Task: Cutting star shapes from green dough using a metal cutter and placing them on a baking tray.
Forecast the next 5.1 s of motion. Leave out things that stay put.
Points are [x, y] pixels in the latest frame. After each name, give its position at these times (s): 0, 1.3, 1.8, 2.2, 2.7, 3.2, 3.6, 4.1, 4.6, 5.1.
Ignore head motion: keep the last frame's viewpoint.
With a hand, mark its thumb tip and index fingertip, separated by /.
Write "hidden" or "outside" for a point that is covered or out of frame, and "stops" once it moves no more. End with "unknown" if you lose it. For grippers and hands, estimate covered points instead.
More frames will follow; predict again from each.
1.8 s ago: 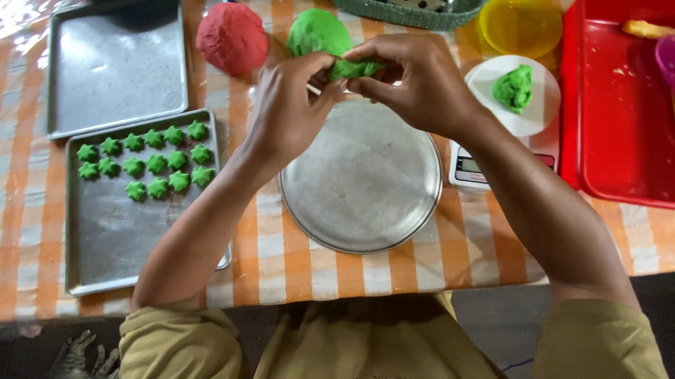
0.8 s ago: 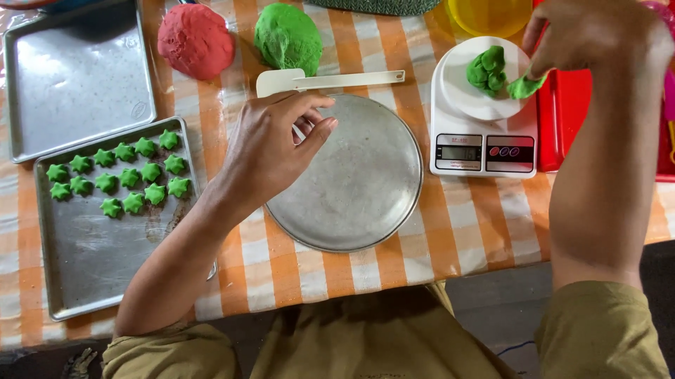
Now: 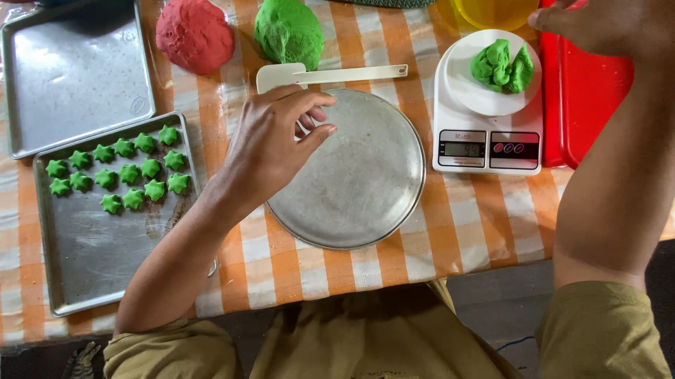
white plastic spatula: [330, 76] [321, 80] [336, 28] [345, 34] [335, 62] [337, 70] [347, 73] stops
small green dough scrap: hidden hidden hidden hidden hidden hidden [309, 62] [518, 47] [523, 57] [523, 57]
left hand: [333, 130]/[336, 103] [245, 84]/[249, 80] [327, 73]/[287, 69] [296, 67]/[285, 80] [279, 86]/[280, 96] [270, 96]/[276, 104] [299, 75]/[286, 102] [335, 105]/[327, 86] [327, 95]/[321, 89] [325, 100]/[319, 109]
right hand: [529, 17]/[567, 20] [336, 88]/[338, 69] [370, 30]/[368, 31] [371, 37]/[371, 38] [360, 62]/[361, 81] [360, 77]/[365, 84] [317, 72]/[299, 26] [524, 51]/[526, 41] [566, 2]/[559, 0] [534, 10]/[577, 17]

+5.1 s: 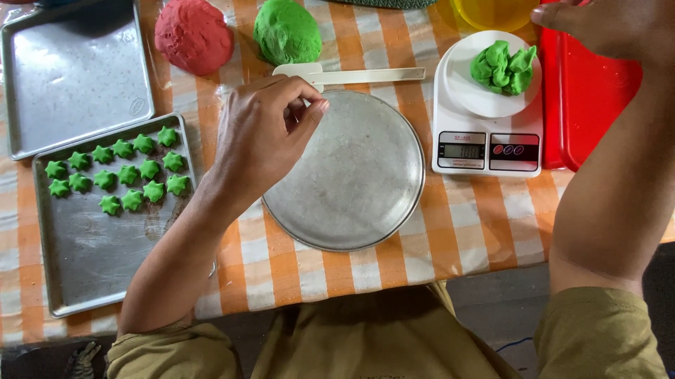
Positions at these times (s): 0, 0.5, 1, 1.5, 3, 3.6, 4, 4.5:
palm-sized green dough portion: [502, 68] [502, 68] [495, 68] [497, 55] [286, 94] [281, 59] [264, 98] [317, 89]
left hand: [323, 103]/[317, 112] [325, 103]/[318, 113] [321, 97]/[315, 109] [333, 97]/[329, 106] [206, 38]/outside [248, 13]/outside [253, 32]/[305, 94] [282, 28]/outside
right hand: [534, 12]/[577, 19] [530, 19]/[566, 24] [474, 72]/[501, 42] [491, 66]/[496, 37] [263, 86]/[245, 74] [300, 40]/[248, 20] outside/[328, 1] [299, 41]/[277, 27]

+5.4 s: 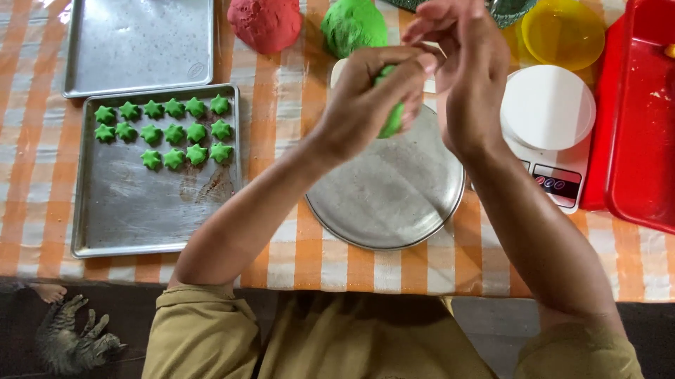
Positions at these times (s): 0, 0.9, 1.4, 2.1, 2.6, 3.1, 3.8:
palm-sized green dough portion: [390, 101] [382, 93] [382, 87] [382, 79] [375, 57] [337, 60] [380, 85]
left hand: [429, 67]/[418, 106] [368, 54]/[376, 6] [350, 43]/[399, 43] [341, 25]/[391, 41] [305, 22]/[366, 19] [302, 4]/outside [331, 34]/outside
right hand: [480, 10]/[422, 16] [387, 111]/[387, 34] [403, 103]/[392, 10] [541, 11]/[552, 16] [486, 32]/outside [422, 57]/[414, 41] [391, 79]/outside

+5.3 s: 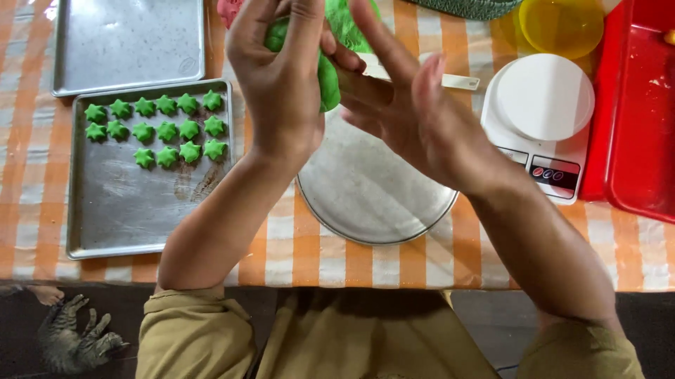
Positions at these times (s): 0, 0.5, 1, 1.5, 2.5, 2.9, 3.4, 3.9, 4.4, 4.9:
palm-sized green dough portion: [311, 65] [346, 38] [489, 28] [375, 54] [386, 101] [488, 70] [400, 78] [373, 120] [423, 85] [387, 87]
left hand: outside/[311, 32] outside [466, 112]/outside [366, 12]/outside [331, 31]/[345, 9] [366, 27]/[398, 26] [399, 18]/[451, 45] [325, 12]/outside [373, 34]/[417, 22] [382, 32]/[426, 51]
right hand: [441, 61]/[361, 2] [341, 130]/[369, 16] [479, 3]/outside [375, 133]/[397, 11] [373, 96]/[364, 38] [510, 21]/[485, 55] [516, 1]/[488, 18] [346, 127]/[346, 63] [454, 52]/[423, 66] [455, 33]/outside

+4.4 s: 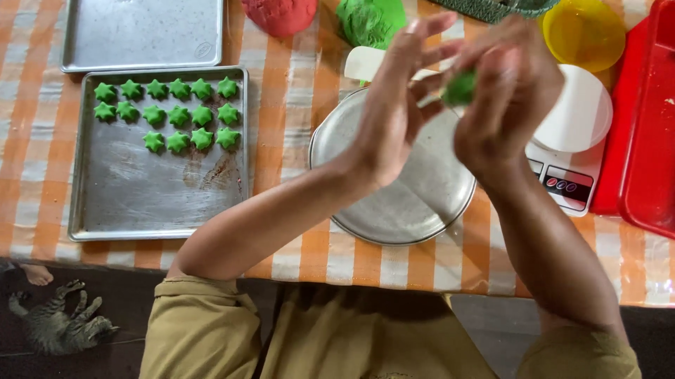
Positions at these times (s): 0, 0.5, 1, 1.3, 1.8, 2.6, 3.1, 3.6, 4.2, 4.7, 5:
palm-sized green dough portion: [464, 86] [422, 85] [409, 86] [429, 97] [467, 117] [421, 125] [421, 116] [416, 112] [387, 127] [398, 125] [437, 111]
left hand: [413, 30]/[453, 20] [426, 28]/[464, 51] [387, 25]/[446, 13] [429, 68]/[461, 84] [458, 91]/[470, 25] [419, 127]/[445, 20] [434, 104]/[451, 62] [413, 117]/[428, 21] [352, 9]/outside [394, 172]/[364, 1] [436, 124]/[427, 52]
right hand: [508, 53]/[462, 67] [512, 34]/outside [430, 107]/[429, 18] [466, 94]/outside [527, 42]/outside [434, 157]/[429, 28] [441, 143]/[413, 23] [423, 150]/[424, 25] [377, 162]/[392, 45] [393, 157]/[402, 36] [464, 126]/[444, 1]

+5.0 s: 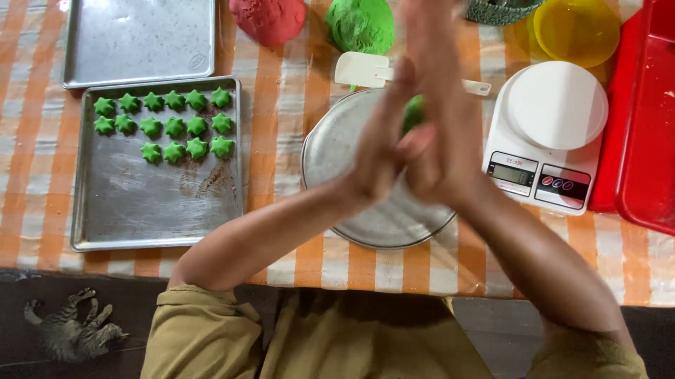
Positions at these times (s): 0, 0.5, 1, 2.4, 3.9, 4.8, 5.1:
palm-sized green dough portion: [415, 114] [412, 118] [413, 111] [408, 128] [392, 138] [386, 133] [386, 149]
left hand: [414, 127]/[407, 55] [407, 77]/[438, 39] [407, 93]/[435, 79] [402, 81]/[435, 33] [381, 63]/[419, 14] [386, 172]/[364, 41] [382, 174]/[397, 71]
right hand: [433, 129]/[411, 6] [425, 144]/[401, 20] [430, 130]/[409, 14] [408, 162]/[406, 39] [399, 217]/[415, 66] [392, 167]/[395, 59] [387, 201]/[383, 67]

